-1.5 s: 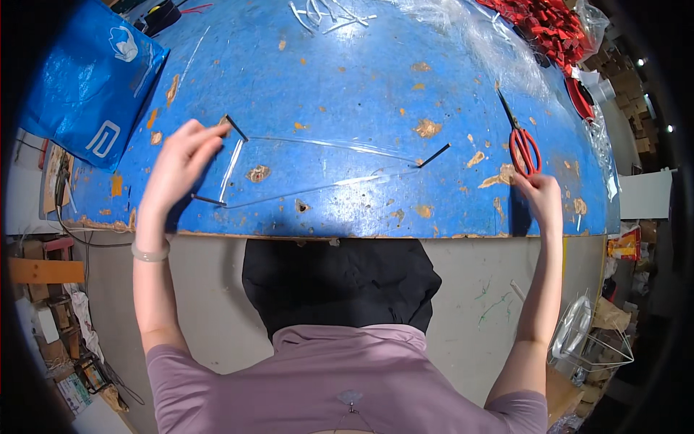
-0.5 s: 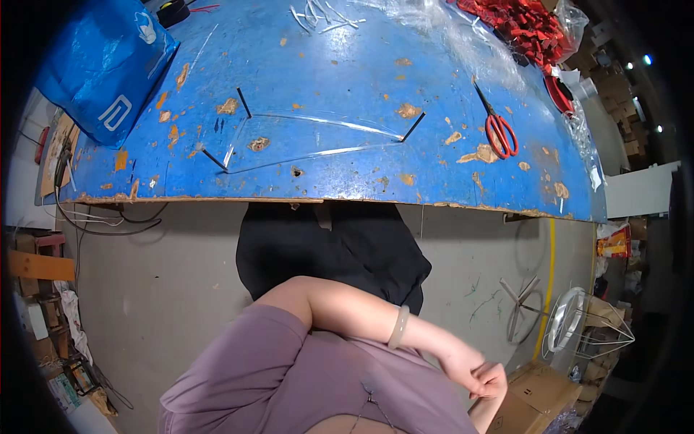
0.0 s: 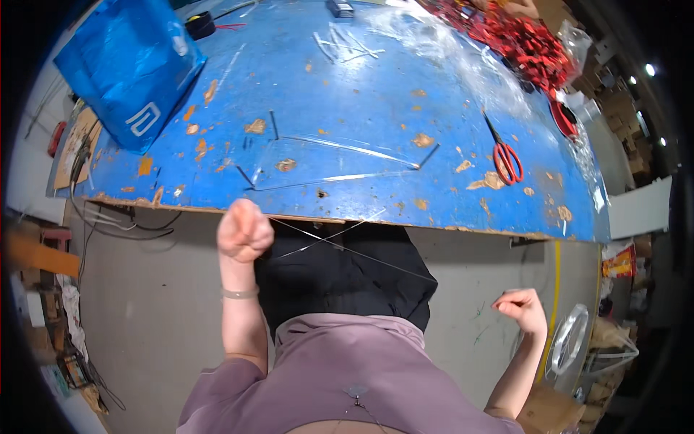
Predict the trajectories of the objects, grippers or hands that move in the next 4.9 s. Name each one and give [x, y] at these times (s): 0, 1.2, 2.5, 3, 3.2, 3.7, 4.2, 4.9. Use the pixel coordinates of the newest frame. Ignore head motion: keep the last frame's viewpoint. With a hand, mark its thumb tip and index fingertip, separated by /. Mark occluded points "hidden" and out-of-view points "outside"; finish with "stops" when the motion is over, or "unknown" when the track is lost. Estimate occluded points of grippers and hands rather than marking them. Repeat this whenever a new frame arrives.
clear plastic line: [347, 148] [348, 156] [352, 147] [344, 148] [342, 145] [344, 152] [358, 161] [339, 159]
left hand: [231, 208]/[243, 232] [264, 114]/[263, 101] [187, 156]/[189, 183] [228, 94]/[236, 106] [221, 89]/[230, 103] [261, 116]/[264, 124] [233, 129]/[238, 119] [435, 206]/[408, 158]
right hand: [497, 308]/[496, 307] [515, 224]/[519, 240] [518, 217]/[520, 222] [493, 115]/[493, 116] [512, 102]/[511, 101] [505, 105]/[509, 112] [524, 233]/[531, 248] [509, 312]/[511, 320]

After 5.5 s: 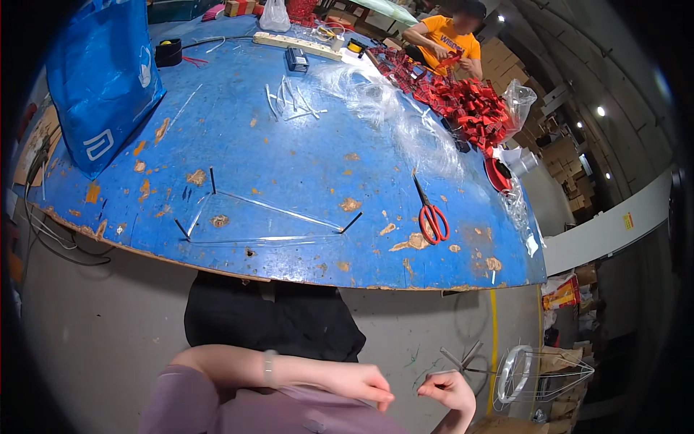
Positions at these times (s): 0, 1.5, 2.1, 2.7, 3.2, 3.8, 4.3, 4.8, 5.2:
clear plastic line: [280, 210] [273, 201] [278, 213] [281, 218] [279, 211] [264, 205] [282, 211] [289, 219] [279, 208]
left hand: [390, 399]/[383, 405] [120, 168]/[126, 174] [206, 195]/[214, 185] [201, 198]/[211, 180] [379, 372]/[371, 384] [141, 201]/[145, 227] [221, 179]/[222, 175] [226, 208]/[240, 193] [404, 411]/[400, 405]
right hand: [418, 391]/[418, 392] [416, 185]/[410, 194] [449, 242]/[453, 249] [417, 386]/[416, 391] [402, 366]/[401, 366] [414, 239]/[413, 241] [422, 204]/[429, 214] [432, 358]/[432, 367] [406, 401]/[407, 405]

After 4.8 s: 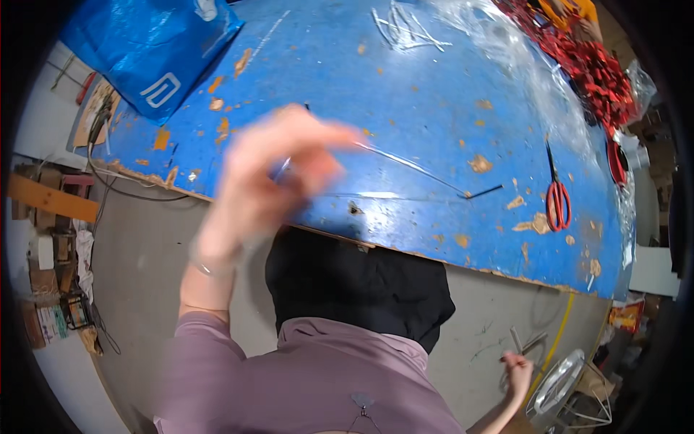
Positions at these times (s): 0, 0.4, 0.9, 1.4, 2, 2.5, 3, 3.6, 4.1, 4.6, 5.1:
clear plastic line: [399, 161] [390, 150] [399, 162] [400, 160] [380, 153] [389, 149] [394, 158] [383, 159] [396, 158] [396, 148] [394, 154]
left hand: [325, 162]/[348, 142] [459, 404]/[458, 395] [226, 216]/[243, 234] [236, 83]/[249, 91] [457, 242]/[460, 189] [505, 372]/[522, 338] [355, 294]/[347, 309] [234, 113]/[239, 139] [307, 127]/[309, 119] [505, 365]/[524, 339] [394, 318]/[389, 330]
right hand: [507, 351]/[502, 361] [466, 392]/[464, 396] [528, 341]/[524, 341] [545, 140]/[537, 153] [541, 267]/[546, 286] [485, 396]/[479, 407] [515, 357]/[514, 356] [561, 235]/[555, 240] [560, 205]/[565, 220] [508, 377]/[500, 384] [501, 380]/[501, 378]

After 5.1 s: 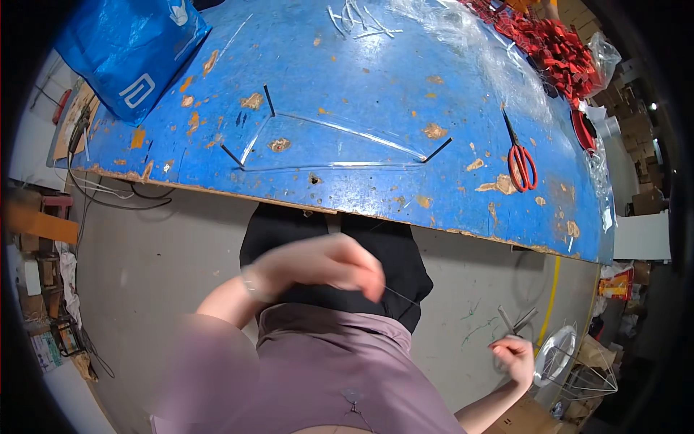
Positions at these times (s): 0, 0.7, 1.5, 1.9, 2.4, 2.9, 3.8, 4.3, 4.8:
left hand: [366, 284]/[362, 298] [204, 89]/[217, 93] [376, 217]/[377, 219] [464, 383]/[453, 387] [177, 122]/[184, 139] [255, 108]/[256, 105] [448, 364]/[437, 367] [169, 127]/[178, 139] [259, 113]/[256, 109]
right hand: [492, 348]/[493, 347] [507, 89]/[498, 92] [503, 326]/[502, 335] [483, 388]/[484, 387] [498, 192]/[499, 194] [475, 121]/[487, 135] [490, 385]/[490, 388] [511, 185]/[509, 198] [507, 153]/[523, 168]

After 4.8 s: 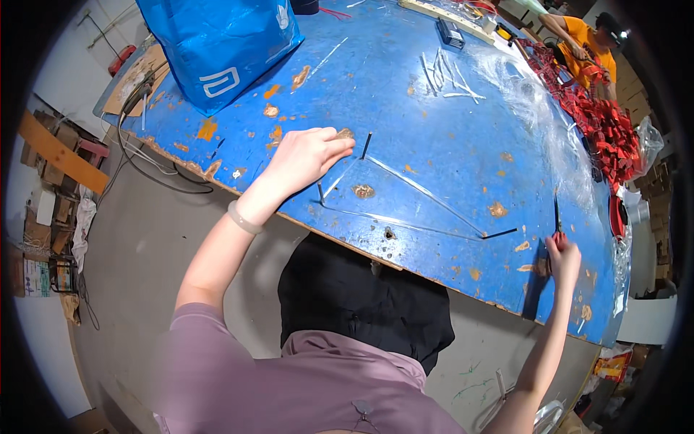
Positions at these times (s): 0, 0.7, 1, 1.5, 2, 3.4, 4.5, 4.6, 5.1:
clear plastic line: [427, 193] [422, 193] [420, 197] [409, 205] [415, 196] [416, 198] [415, 206] stops
left hand: [347, 150]/[344, 145] [376, 182]/[371, 151] [414, 225]/[384, 173] [406, 204]/[354, 165] [399, 202]/[349, 172] [416, 218]/[379, 174] [400, 187]/[352, 153] [399, 188]/[353, 156] [490, 305]/[488, 280]
right hand: [549, 237]/[559, 252] [534, 349]/[527, 370] [533, 343]/[527, 363] [536, 344]/[535, 361] [535, 335]/[540, 344] [529, 336]/[535, 342] [533, 335]/[535, 341] [532, 334]/[534, 340] [504, 381]/[499, 393]

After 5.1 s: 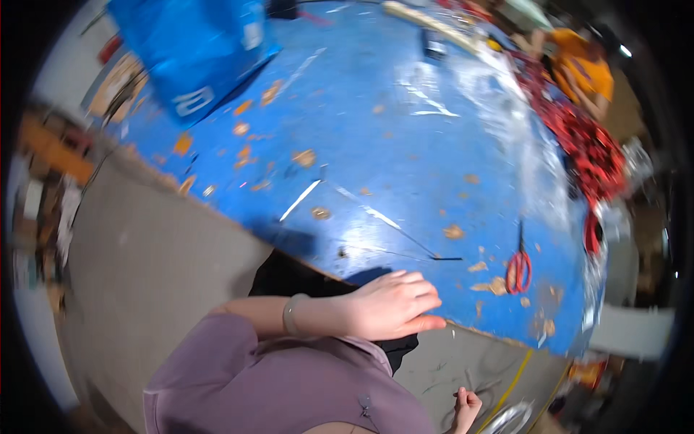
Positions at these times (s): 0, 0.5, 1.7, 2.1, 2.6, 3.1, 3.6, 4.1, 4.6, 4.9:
clear plastic line: [380, 217] [381, 211] [378, 228] [378, 221] [373, 208] [383, 213] [366, 191] [373, 194] [387, 222] [382, 228]
left hand: [432, 325]/[433, 301] outside/[445, 433] [236, 221]/[246, 240] [238, 148]/[247, 158] [313, 151]/[315, 162] [327, 170]/[325, 165] [426, 305]/[441, 259] [439, 374]/[453, 342] [328, 318]/[316, 327] [238, 211]/[244, 231]
right hand: [460, 386]/[455, 396] [421, 432]/[419, 431] [457, 334]/[462, 334] [482, 251]/[485, 252] [494, 230]/[496, 233] [512, 335]/[509, 339] [477, 380]/[472, 382] [440, 420]/[436, 423] [450, 403]/[455, 399] [481, 345]/[481, 343]

